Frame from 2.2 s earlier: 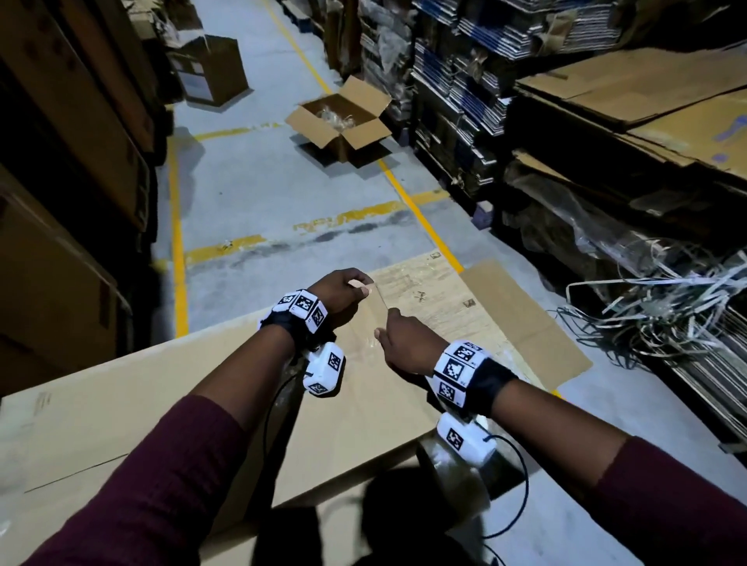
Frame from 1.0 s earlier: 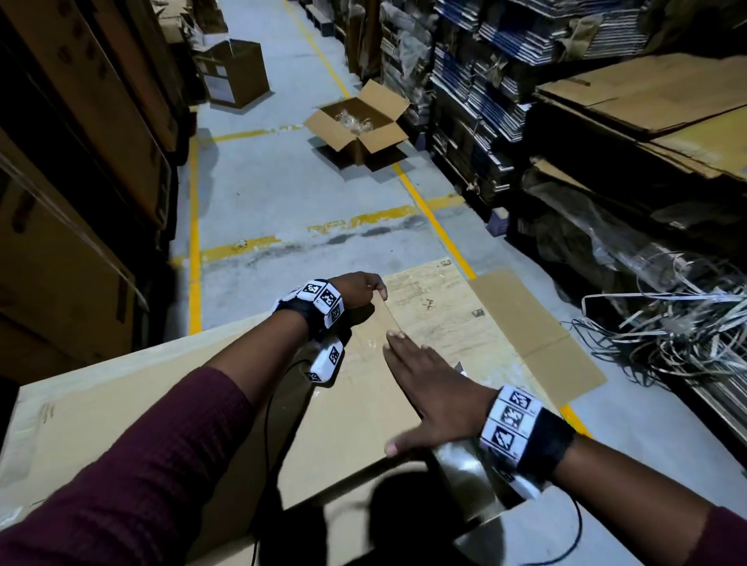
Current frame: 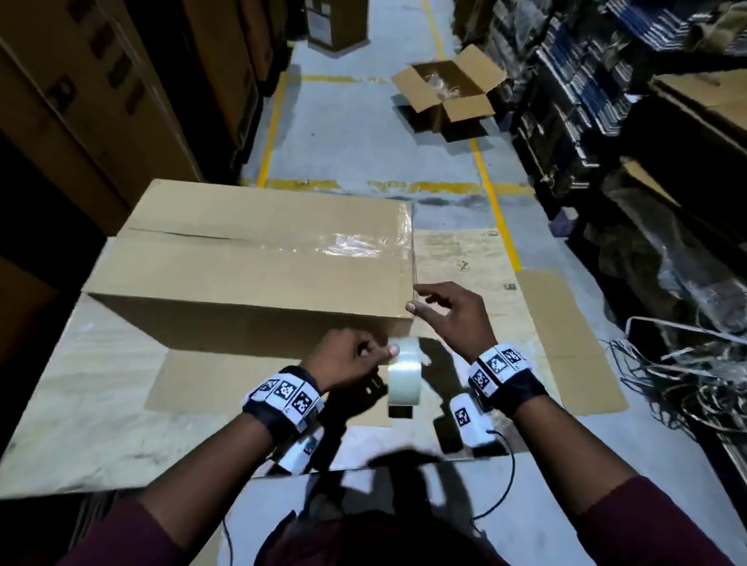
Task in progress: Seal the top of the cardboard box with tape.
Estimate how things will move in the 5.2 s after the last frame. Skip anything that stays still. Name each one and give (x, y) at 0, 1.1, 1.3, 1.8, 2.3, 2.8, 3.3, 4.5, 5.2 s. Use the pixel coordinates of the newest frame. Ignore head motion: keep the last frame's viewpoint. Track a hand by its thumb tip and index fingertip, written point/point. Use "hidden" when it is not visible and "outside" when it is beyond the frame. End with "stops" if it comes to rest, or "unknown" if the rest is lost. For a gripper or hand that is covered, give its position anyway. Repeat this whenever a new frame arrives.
roll of clear tape: (404, 373) (416, 389) (414, 389) (410, 391) (412, 395) (411, 402) (413, 409) (478, 405) (479, 418)
white utility knife: hidden (477, 356) (492, 346) (498, 353) (496, 365) (514, 367) (475, 370) (537, 362) (562, 374)
left hand: (397, 348)/(378, 361) (415, 349)/(416, 353) (414, 349)/(413, 358) (416, 345)/(413, 357) (417, 347)/(412, 357) (415, 353)/(412, 362) (421, 358)/(417, 367) (481, 382)/(490, 378) (499, 384)/(480, 389)
right hand: (412, 305)/(416, 291) (467, 378)/(476, 376) (481, 358)/(483, 355) (478, 340)/(465, 320) (467, 338)/(454, 328) (486, 327)/(490, 325) (450, 346)/(445, 341) (510, 380)/(517, 364) (493, 348)/(494, 349)

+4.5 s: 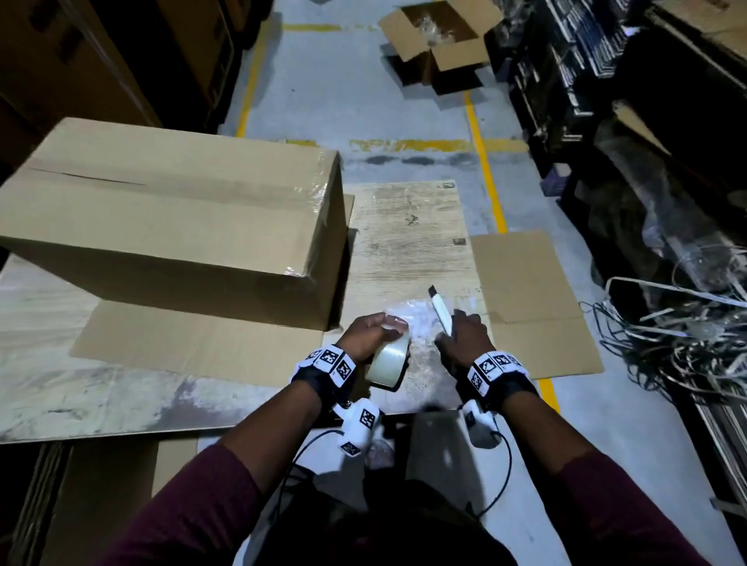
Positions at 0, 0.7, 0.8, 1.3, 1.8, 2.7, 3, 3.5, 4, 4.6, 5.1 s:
long brown cardboard box: (181, 233) (181, 233) (181, 233) (181, 233) (181, 233) (181, 233) (181, 233) (175, 229) (162, 228) (124, 186) (92, 221)
roll of clear tape: (389, 359) (393, 373) (394, 368) (397, 354) (390, 330) stops
white utility knife: (442, 313) (371, 314) stops
left hand: (398, 336)/(405, 331) (417, 338)/(399, 343) (417, 337)/(394, 342) (407, 319)/(408, 326) (407, 315)/(410, 313) (291, 260)/(286, 248) (301, 274)/(288, 246) (314, 283)/(292, 247) (290, 262)/(278, 246) (100, 275)/(103, 265) (68, 252)/(16, 191)
right hand: (440, 336)/(453, 320) (413, 301)/(415, 302) (409, 309)/(410, 311) (402, 316)/(418, 314) (408, 269)/(405, 271) (311, 281)/(311, 270) (304, 285)/(310, 274) (341, 229)/(331, 223) (301, 174)/(317, 172) (228, 209)/(251, 220) (158, 290)/(140, 235)

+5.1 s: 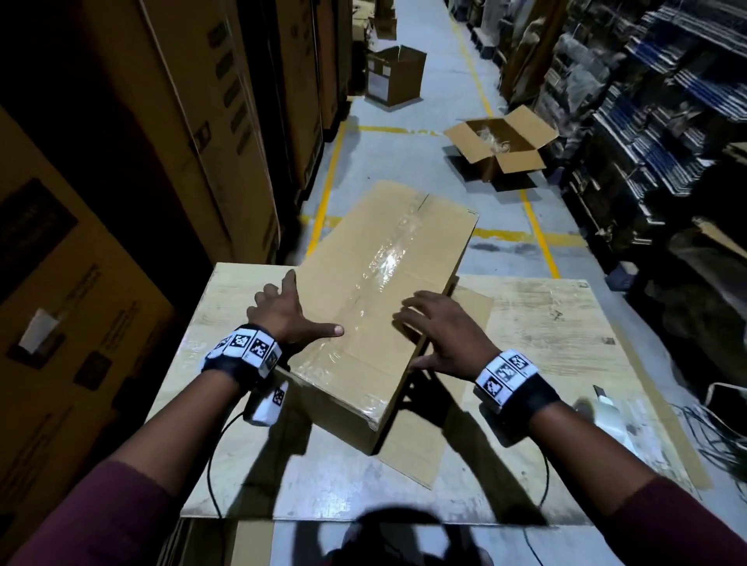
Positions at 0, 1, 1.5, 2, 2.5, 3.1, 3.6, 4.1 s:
long brown cardboard box: (379, 309) (345, 322) (328, 329) (334, 320) stops
roll of clear tape: (601, 420) (601, 420) (601, 420) (599, 423) (623, 413) (681, 410) (676, 392) (529, 281)
left hand: (342, 332)/(290, 273) (390, 363)/(387, 304) (434, 353)/(419, 308) (594, 417)/(589, 416) (576, 383)/(598, 422) (620, 376)/(612, 377) (570, 271)/(567, 279) (467, 223)/(461, 223)
right hand: (415, 376)/(402, 323) (458, 281)/(472, 254) (469, 316)/(487, 288) (575, 417)/(616, 405) (612, 415)/(630, 398) (676, 433)/(692, 405) (660, 399)/(665, 388) (528, 268)/(524, 281)

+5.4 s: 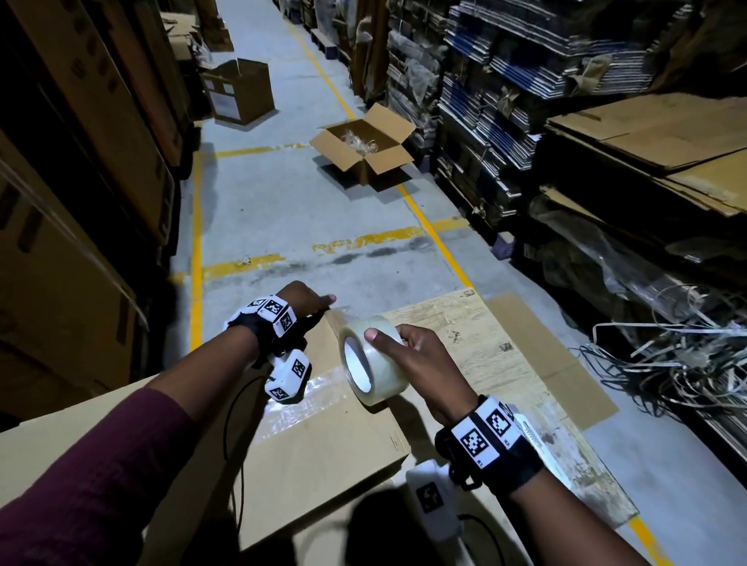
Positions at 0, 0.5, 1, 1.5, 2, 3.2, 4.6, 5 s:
roll of clear tape: (372, 359) (395, 402) (445, 515) (421, 519) hidden (419, 507) (423, 511) (429, 499)
left hand: (334, 299)/(314, 315) (342, 304)/(319, 326) (345, 308)/(320, 321) (350, 327)/(330, 336) (351, 353)/(330, 312) (326, 324)/(341, 321) (447, 519)/(406, 508) (443, 483)/(409, 479)
right hand: (367, 331)/(373, 349) (387, 349)/(420, 380) (433, 465)/(450, 482) (403, 474)/(445, 493) (333, 466)/(359, 393) (330, 359)/(358, 344) (460, 438)/(465, 424) (543, 466)/(553, 452)

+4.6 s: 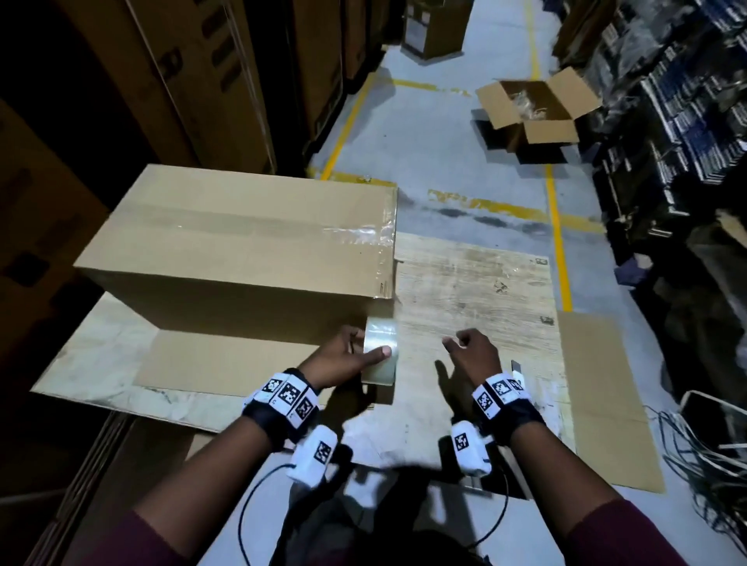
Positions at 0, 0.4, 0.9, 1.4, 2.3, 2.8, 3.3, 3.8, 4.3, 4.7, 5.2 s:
roll of clear tape: (378, 350) (387, 347) (382, 377) (368, 396) (365, 400) (359, 402) (400, 414) (469, 405) (470, 429) (456, 432) (456, 433)
white utility knife: (518, 379) (521, 392) (464, 339) (427, 332) (445, 345) (402, 341) (501, 370) (510, 377) (518, 384) (525, 389) (525, 389)
left hand: (388, 350)/(366, 338) (400, 330)/(379, 320) (393, 350)/(394, 343) (389, 340)/(387, 352) (386, 348)/(389, 363) (383, 352)/(384, 363) (430, 381)/(429, 384) (486, 401)/(495, 384) (491, 399)/(482, 408) (472, 406)/(452, 386) (474, 405)/(462, 396)
right hand: (444, 339)/(457, 338) (512, 419)/(530, 415) (472, 347)/(469, 343) (441, 327)/(424, 315) (471, 351)/(460, 350) (425, 354)/(409, 340) (507, 390)/(513, 374) (489, 369)/(488, 363) (488, 365)/(487, 369) (470, 393)/(477, 400) (476, 394)/(492, 399)

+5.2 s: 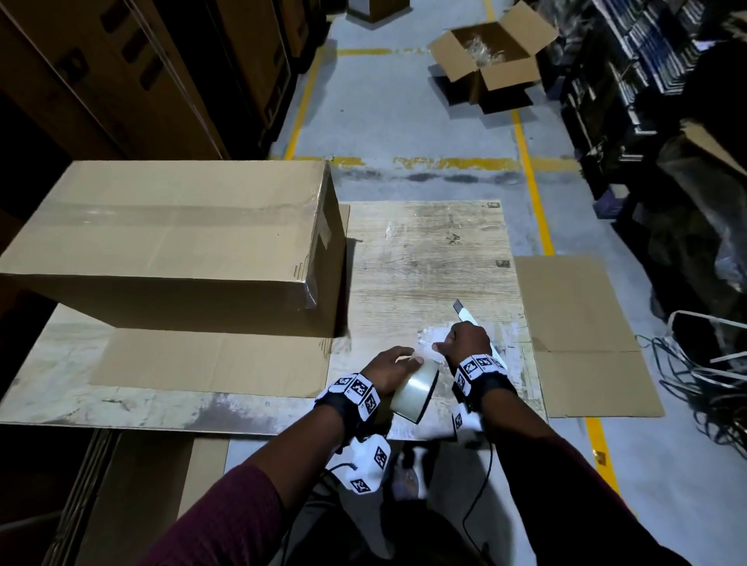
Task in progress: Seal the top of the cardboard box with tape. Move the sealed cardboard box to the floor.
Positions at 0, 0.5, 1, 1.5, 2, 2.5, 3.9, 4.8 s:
long brown cardboard box: (184, 249) (184, 249) (184, 249) (184, 249) (172, 248) (177, 242) (122, 147) (218, 207)
roll of clear tape: (414, 390) (416, 366) stops
left hand: (423, 359)/(416, 353) (277, 237)/(287, 247) (284, 266)/(285, 259) (303, 290)/(289, 257) (296, 299)/(289, 256) (258, 220)/(238, 186) outside/(158, 1) (130, 174)/(114, 141)
right hand: (434, 349)/(450, 351) (339, 245)/(336, 238) (310, 290)/(310, 279) (306, 291)/(316, 283) (307, 185)/(330, 151) (296, 160)/(329, 170) (250, 134)/(286, 112) (222, 223)/(283, 198)

